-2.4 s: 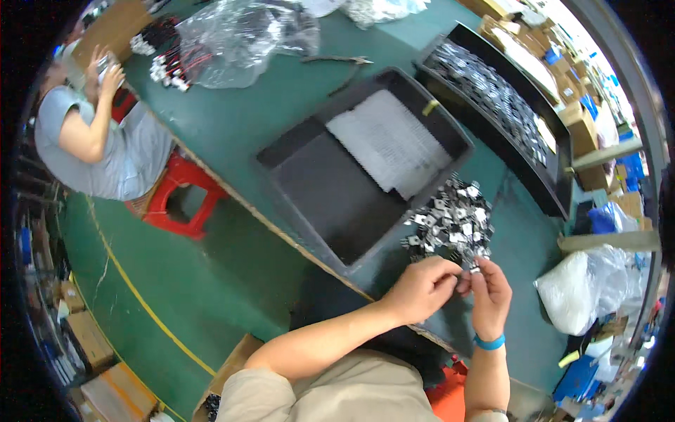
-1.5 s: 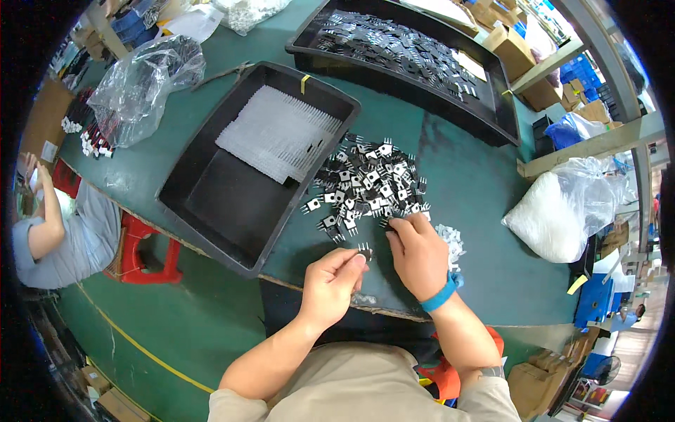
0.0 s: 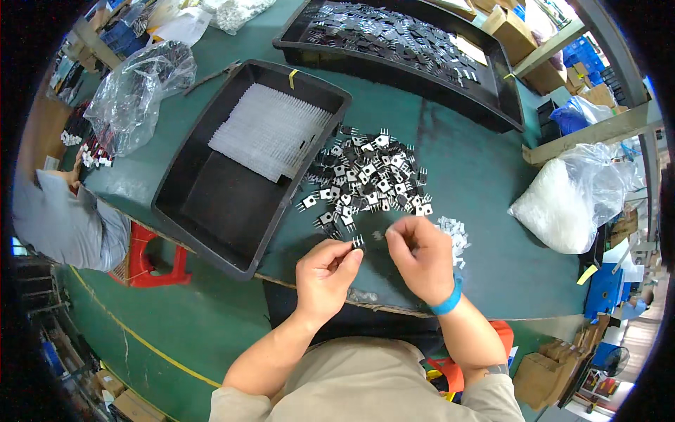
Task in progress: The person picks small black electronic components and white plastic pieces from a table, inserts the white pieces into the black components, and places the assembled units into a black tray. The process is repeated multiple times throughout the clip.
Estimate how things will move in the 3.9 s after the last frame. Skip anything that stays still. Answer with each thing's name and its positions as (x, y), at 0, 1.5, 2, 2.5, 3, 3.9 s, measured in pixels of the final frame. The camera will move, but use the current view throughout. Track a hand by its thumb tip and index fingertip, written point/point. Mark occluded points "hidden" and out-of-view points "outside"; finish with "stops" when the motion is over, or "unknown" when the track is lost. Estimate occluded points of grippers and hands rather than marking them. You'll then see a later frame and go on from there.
stack of black three-pin components: (356, 244) (379, 255) (378, 244) (380, 247) (382, 253) (378, 246)
black three-pin component: hidden hidden (411, 226) (385, 248) hidden hidden
left hand: (357, 254)/(358, 250) (378, 266)/(376, 257) (376, 256)/(376, 251) (377, 256)/(376, 250) (382, 263)/(379, 257) (378, 259)/(377, 250)
right hand: (392, 232)/(397, 225) (390, 260)/(392, 253) (411, 234)/(417, 226) (390, 255)/(393, 252) (391, 261)/(392, 260) (402, 262)/(400, 242)

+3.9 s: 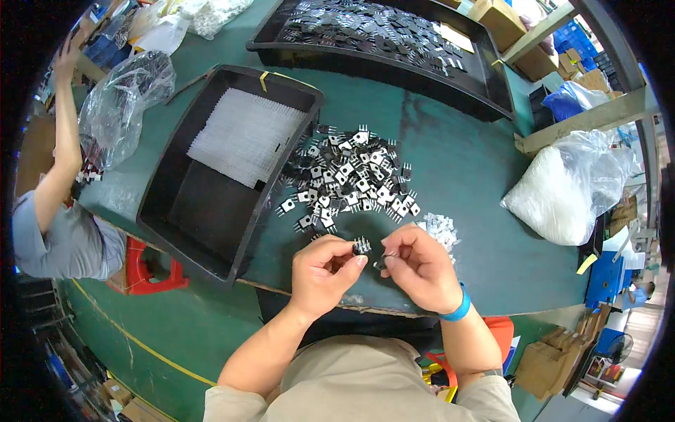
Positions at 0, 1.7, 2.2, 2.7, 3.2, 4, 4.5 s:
stack of black three-pin components: (361, 247) (417, 280) (418, 288) stops
small white plastic sleeve: hidden (449, 270) (429, 277) (431, 280) (426, 284) (424, 284) hidden
left hand: (361, 261)/(361, 251) (412, 291)/(416, 277) (411, 300)/(416, 281) stops
right hand: (386, 263)/(382, 243) (449, 276)/(454, 271) (435, 281)/(435, 275) (439, 284)/(435, 276) (434, 287)/(431, 281) (435, 291)/(428, 280) (442, 284)/(436, 273)

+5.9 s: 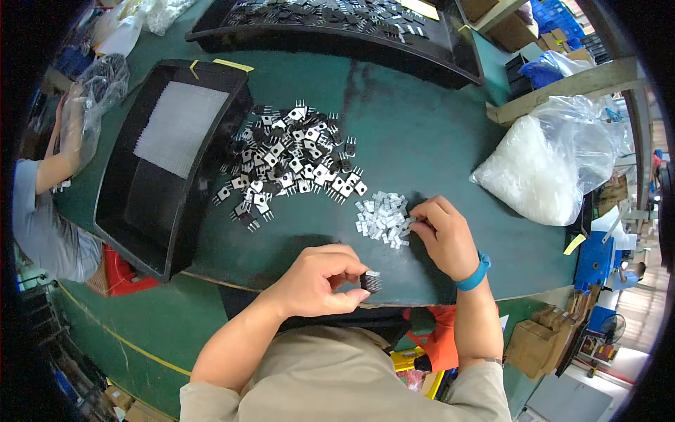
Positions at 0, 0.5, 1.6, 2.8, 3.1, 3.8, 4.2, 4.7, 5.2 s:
small white plastic sleeve: (409, 222) (400, 247) (372, 270) hidden hidden hidden hidden hidden hidden
small white plastic sleeve: hidden hidden hidden hidden hidden (402, 232) (382, 271) hidden hidden
right hand: (416, 226)/(415, 214) (408, 257)/(405, 244) (391, 280)/(377, 269) (409, 229)/(408, 219) (405, 235)/(405, 226) (405, 235)/(407, 228) (389, 273)/(394, 267) (400, 275)/(391, 265) (420, 266)/(411, 257)

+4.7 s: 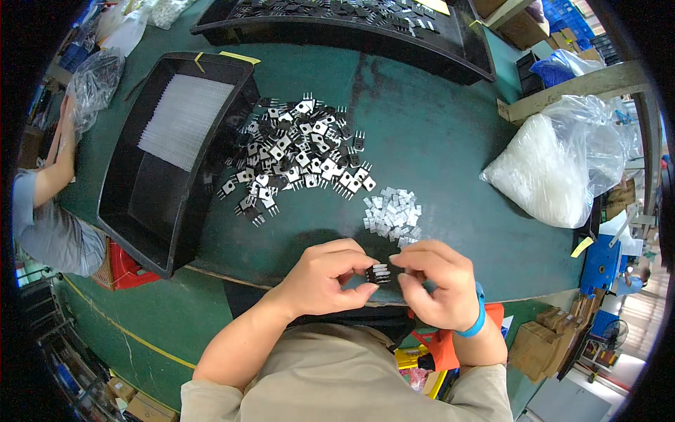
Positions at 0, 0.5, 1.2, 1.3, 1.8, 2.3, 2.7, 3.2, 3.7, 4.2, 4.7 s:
small white plastic sleeve: hidden hidden (412, 237) (414, 239) (392, 275) (385, 275) hidden hidden hidden hidden hidden
small white plastic sleeve: hidden hidden hidden hidden hidden hidden (404, 249) (402, 248) (390, 281) (383, 278) hidden
right hand: (408, 274)/(398, 264) (428, 265)/(420, 256) (421, 244)/(423, 239) (421, 245)/(424, 241) (403, 281)/(405, 274) (400, 280)/(397, 270) (434, 249)/(431, 236) (410, 256)/(414, 251) (401, 285)/(403, 277) (404, 294)/(393, 280) (398, 299)/(389, 282)

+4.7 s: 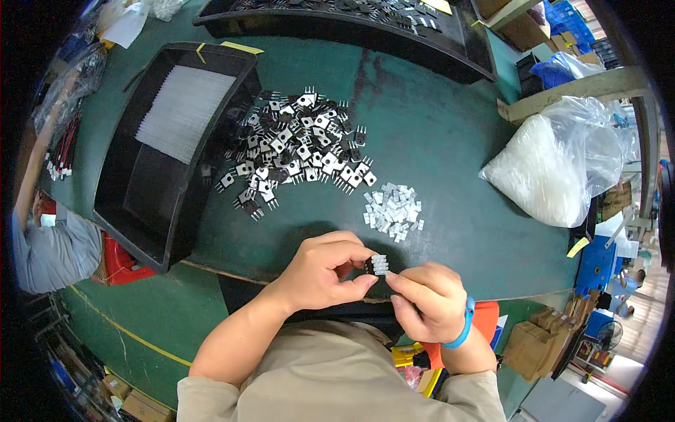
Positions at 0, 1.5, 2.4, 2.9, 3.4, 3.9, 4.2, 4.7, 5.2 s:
stack of black three-pin components: (377, 265) (280, 292) (193, 178) (211, 180) (213, 175) (220, 173) (223, 175) hidden hidden
left hand: (368, 280)/(373, 260) (277, 309)/(272, 279) (193, 192)/(184, 180) (211, 198)/(202, 185) (213, 187)/(198, 188) (218, 184)/(219, 185) (216, 190)/(221, 191) (213, 195)/(228, 196) (211, 192)/(229, 188)
right hand: (398, 295)/(390, 278) (305, 299)/(264, 254) (277, 302)/(267, 286) (269, 302)/(256, 289) (276, 303)/(262, 289) (279, 303)/(266, 289) (275, 300)/(262, 289) stops

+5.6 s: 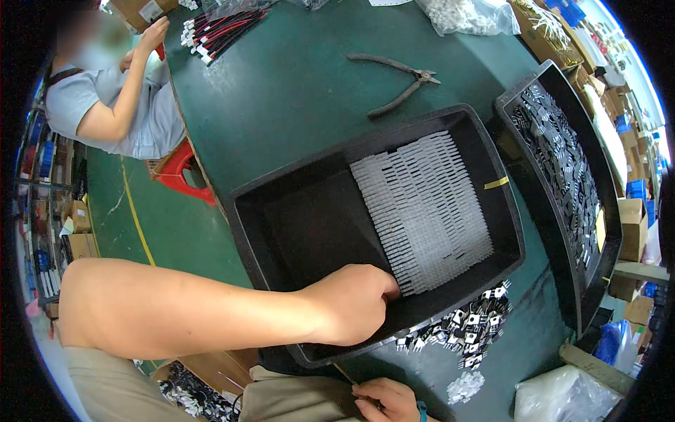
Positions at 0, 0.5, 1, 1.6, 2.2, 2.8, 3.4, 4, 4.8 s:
black three-pin component: hidden hidden hidden hidden hidden hidden (459, 333) (420, 362) (431, 367)
black three-pin component: hidden hidden hidden hidden hidden hidden hidden (477, 364) (440, 370)
left hand: (375, 301)/(390, 297) (377, 295)/(388, 292) (368, 276)/(377, 272) (361, 259)/(371, 256) (349, 220)/(358, 222) (363, 236)/(379, 225) (408, 369)/(419, 362) (420, 367)/(426, 360) (426, 371)/(426, 372)
right hand: (360, 401)/(359, 392) (355, 400)/(355, 388) (356, 399)/(355, 386) (356, 397)/(355, 384) (356, 393)/(354, 381) (360, 390)/(361, 379) (455, 339)/(467, 334) (471, 372)/(481, 370) (433, 378)/(440, 371)

